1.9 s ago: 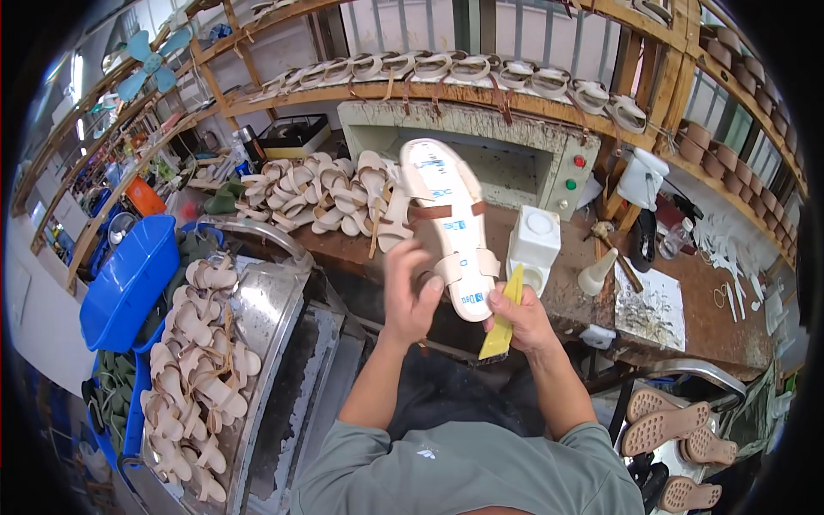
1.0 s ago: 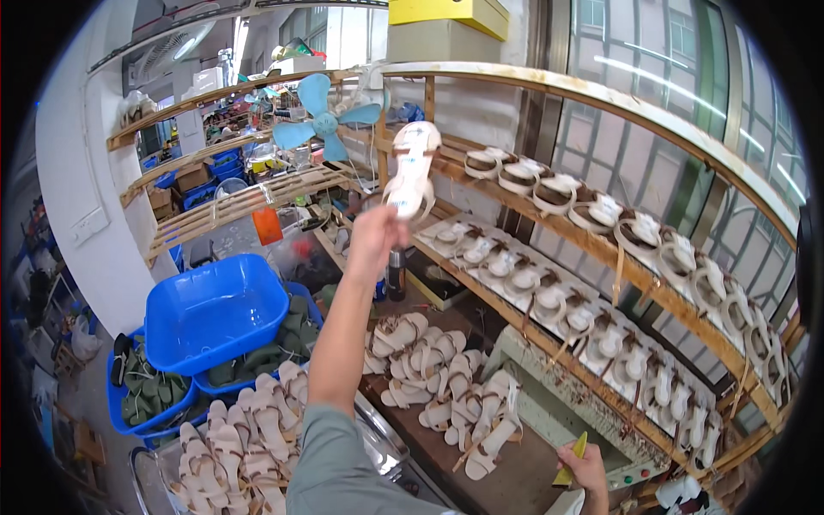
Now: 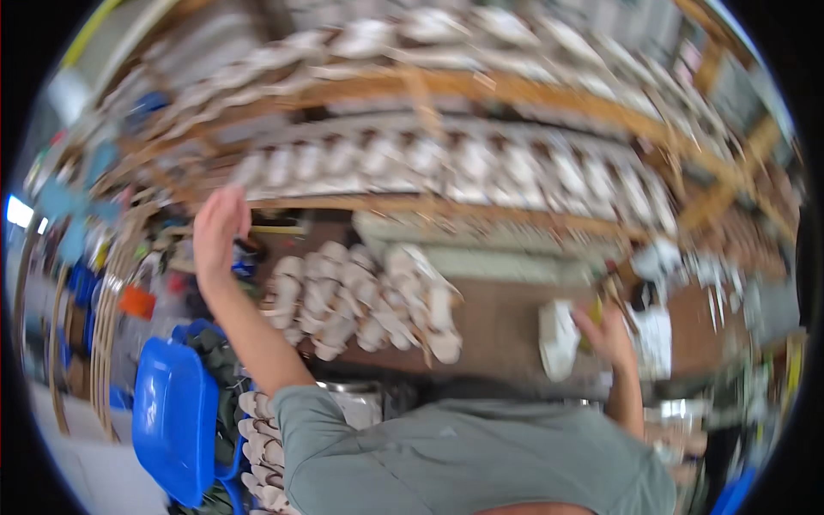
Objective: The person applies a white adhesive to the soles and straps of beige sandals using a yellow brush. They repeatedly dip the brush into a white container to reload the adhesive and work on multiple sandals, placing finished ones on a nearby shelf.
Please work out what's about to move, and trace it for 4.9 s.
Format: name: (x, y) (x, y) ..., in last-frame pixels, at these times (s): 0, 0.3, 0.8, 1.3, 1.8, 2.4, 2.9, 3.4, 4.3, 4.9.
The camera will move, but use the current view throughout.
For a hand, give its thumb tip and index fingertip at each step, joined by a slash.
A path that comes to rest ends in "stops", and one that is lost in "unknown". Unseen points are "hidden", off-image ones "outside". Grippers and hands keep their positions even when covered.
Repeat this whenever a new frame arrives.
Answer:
yellow brush: (594, 322) (628, 346) (644, 382) (610, 399) (617, 419) (587, 422) (604, 340) (605, 361) (580, 430) (573, 423)
white adhesive container: (558, 339) (558, 339) (567, 347) (561, 415) (532, 406) (566, 349) stops
left hand: (232, 200)/(245, 192) (550, 356)/(551, 320) (557, 346)/(557, 303) (550, 420)/(531, 388) (516, 412)/(523, 393) (560, 344)/(586, 314) (562, 349)/(570, 304) (561, 349)/(568, 304) (554, 418)/(559, 408) (564, 432)/(574, 420)
right hand: (577, 316)/(581, 323) (620, 340)/(617, 337) (659, 369)/(651, 364) (625, 391)/(614, 390) (621, 422)/(621, 410) (583, 428)/(586, 428) (607, 337)/(606, 331) (605, 357)/(604, 354) (582, 439)/(582, 438) (577, 434)/(580, 430)

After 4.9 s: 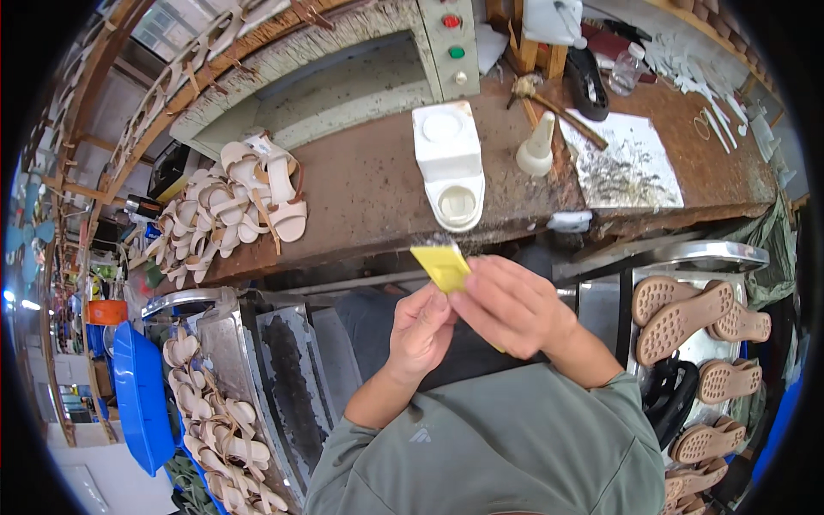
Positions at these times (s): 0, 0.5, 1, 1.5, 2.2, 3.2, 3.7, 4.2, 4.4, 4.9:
yellow brush: (451, 276) (479, 139) (510, 211) (515, 200) (441, 332) (388, 244) (421, 313) (493, 332) (506, 317) (468, 322)
beige sandal with brown strap: (285, 197) (285, 197) (285, 197) (323, 210) (347, 268) (434, 341) (343, 302) (338, 305) (362, 299) (401, 330)
left hand: (433, 300)/(461, 273) (438, 313)/(450, 304) (314, 197)/(304, 193) (348, 220)/(327, 213) (342, 261)/(349, 234) (415, 314)/(461, 310) (300, 307)/(344, 246) (286, 320)/(323, 249) (302, 304)/(351, 240) (365, 307)/(410, 281)
right hand: (473, 304)/(463, 290) (482, 140)/(486, 132) (514, 223)/(510, 207) (532, 201)/(527, 183) (459, 343)/(444, 344) (393, 254)/(384, 226) (428, 310)/(431, 298) (506, 338)/(511, 319) (518, 338)/(524, 323) (481, 324)/(473, 313)

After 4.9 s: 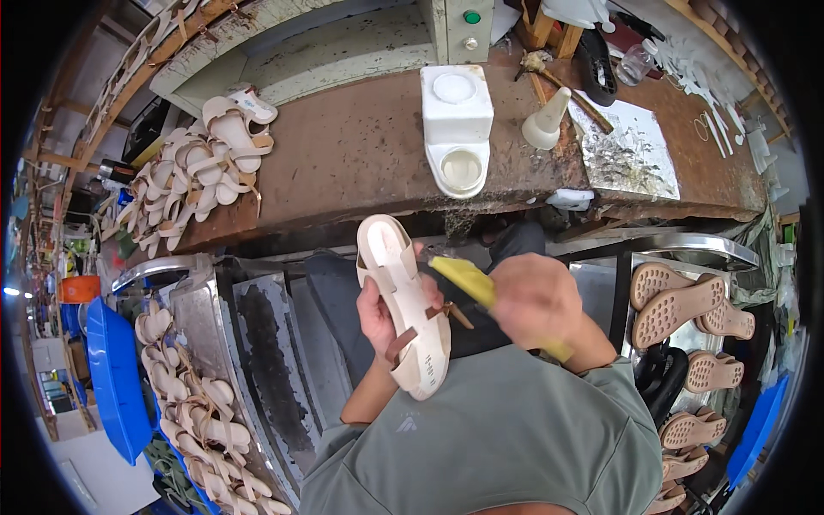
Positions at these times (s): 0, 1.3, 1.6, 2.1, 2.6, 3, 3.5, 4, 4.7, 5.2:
yellow brush: (489, 296) (484, 181) (494, 178) (475, 201) (489, 264) (485, 249) (486, 288) (503, 312) (520, 319) (514, 309)
beige sandal with brown strap: (404, 304) (401, 227) (400, 224) (402, 237) (394, 262) (376, 274) (381, 271) (396, 268) stops
left hand: (364, 278)/(414, 250) (379, 220)/(401, 205) (377, 217)/(405, 200) (381, 230)/(417, 219) (378, 249)/(415, 226) (360, 254)/(400, 224) (363, 247)/(394, 213) (366, 242)/(400, 203) (368, 242)/(401, 192) (365, 248)/(396, 200)
right hand: (500, 298)/(497, 286) (480, 182)/(479, 173) (487, 179)/(486, 176) (476, 208)/(476, 190) (493, 276)/(493, 255) (507, 256)/(495, 234) (490, 301)/(488, 276) (509, 327)/(508, 302) (525, 333)/(522, 310) (513, 314)/(513, 302)

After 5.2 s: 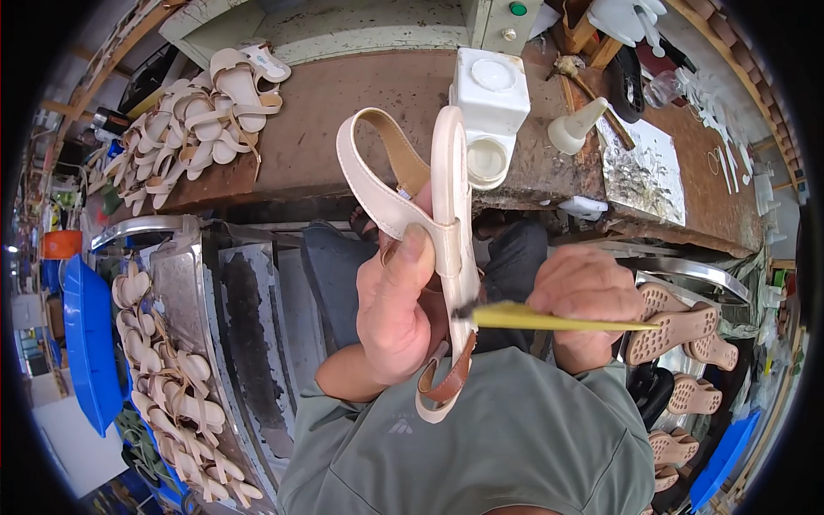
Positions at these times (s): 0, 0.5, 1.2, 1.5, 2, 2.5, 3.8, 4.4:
yellow brush: (554, 319) (554, 216) (497, 244) (541, 215) (536, 223) (573, 228) (524, 163) (518, 174)
beige sandal with brown strap: (451, 260) (451, 271) (342, 173) (398, 161) (388, 205) (361, 289) (343, 172) (345, 197)
left hand: (401, 233)/(434, 181) (393, 244)/(445, 204) (286, 171)/(282, 114) (283, 243)/(255, 227) (401, 309)/(403, 262) (438, 322)/(440, 307) (353, 174)/(371, 174) (402, 232)/(406, 226)
right hand: (551, 324)/(555, 312) (551, 227)/(560, 206) (489, 222)/(463, 235) (526, 195)/(525, 214) (517, 215)/(512, 225) (595, 204)/(556, 203) (514, 163)/(513, 158) (509, 169)/(507, 168)

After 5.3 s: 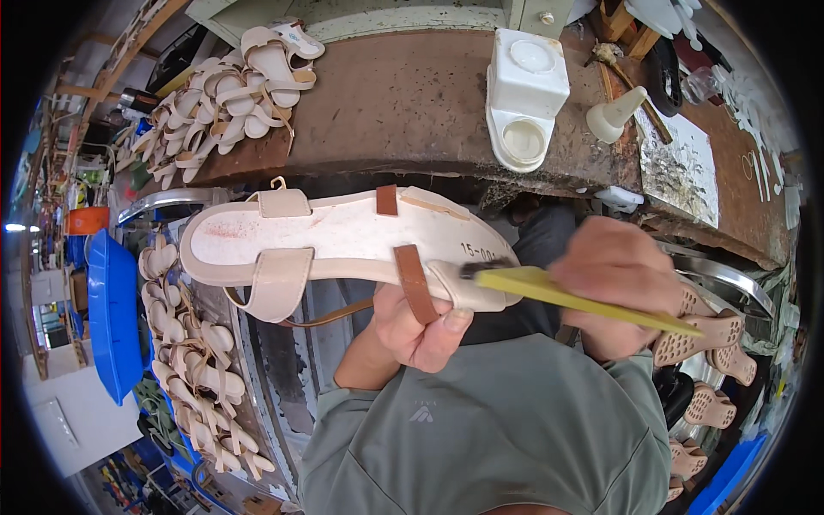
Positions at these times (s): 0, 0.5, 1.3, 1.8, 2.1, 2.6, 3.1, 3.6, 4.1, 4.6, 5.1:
yellow brush: (573, 296) (574, 366) (643, 276) (680, 275) (642, 281) (623, 263) (536, 170) (534, 180) (527, 315) (544, 339) (569, 322)
beige sandal with brown strap: (350, 247) (360, 244) (355, 278) (393, 245) (387, 215) (370, 207) (393, 244) (391, 208) (414, 249) (421, 263) (439, 254)
left hand: (455, 316)/(462, 292) (417, 294)/(418, 254) (488, 350)/(485, 324) (526, 318)/(517, 309) (483, 278)/(469, 287) (400, 249)/(379, 169) (320, 261)/(346, 240) (395, 293)/(362, 250) (439, 292)/(449, 261) (445, 309)/(453, 270) (421, 307)/(406, 281)
right hand: (558, 310)/(570, 285) (566, 388)/(573, 363) (623, 300)/(618, 268) (666, 278)/(656, 250) (631, 290)/(621, 271) (639, 287)/(620, 252) (520, 123)/(510, 149) (513, 132)/(505, 161) (522, 338)/(516, 314) (543, 356)/(544, 348) (560, 341)/(561, 324)

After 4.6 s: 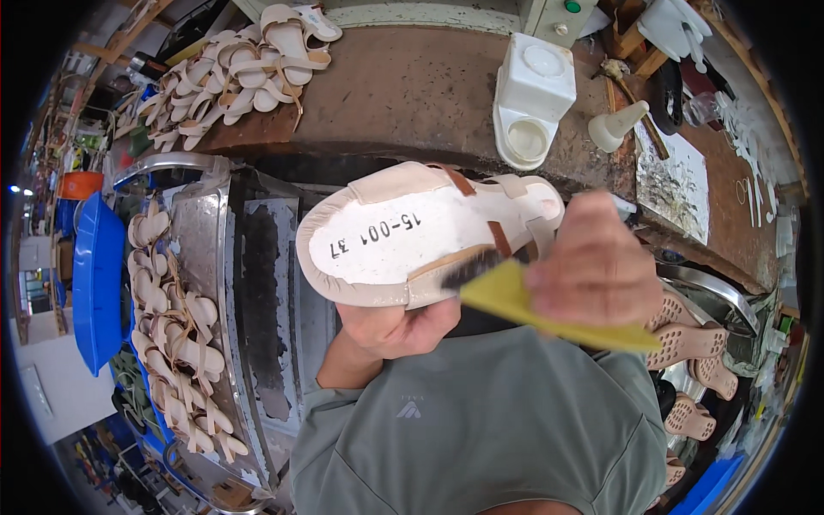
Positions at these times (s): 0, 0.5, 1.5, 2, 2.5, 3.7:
yellow brush: (547, 309) (570, 295) (555, 301) (524, 328) (566, 313) (511, 213)
beige sandal with brown strap: (429, 232) (444, 229) (426, 232) (409, 238) (404, 240) (349, 130)
left hand: (447, 281)/(461, 239) (421, 280)/(409, 252) (430, 274)/(443, 237) (443, 271)/(457, 231) (432, 272)/(436, 238) (432, 188)/(406, 105)
right hand: (545, 326)/(547, 317) (560, 315)/(564, 294) (542, 320)/(544, 291) (508, 358)/(505, 324) (594, 330)/(589, 298) (496, 172)/(478, 200)

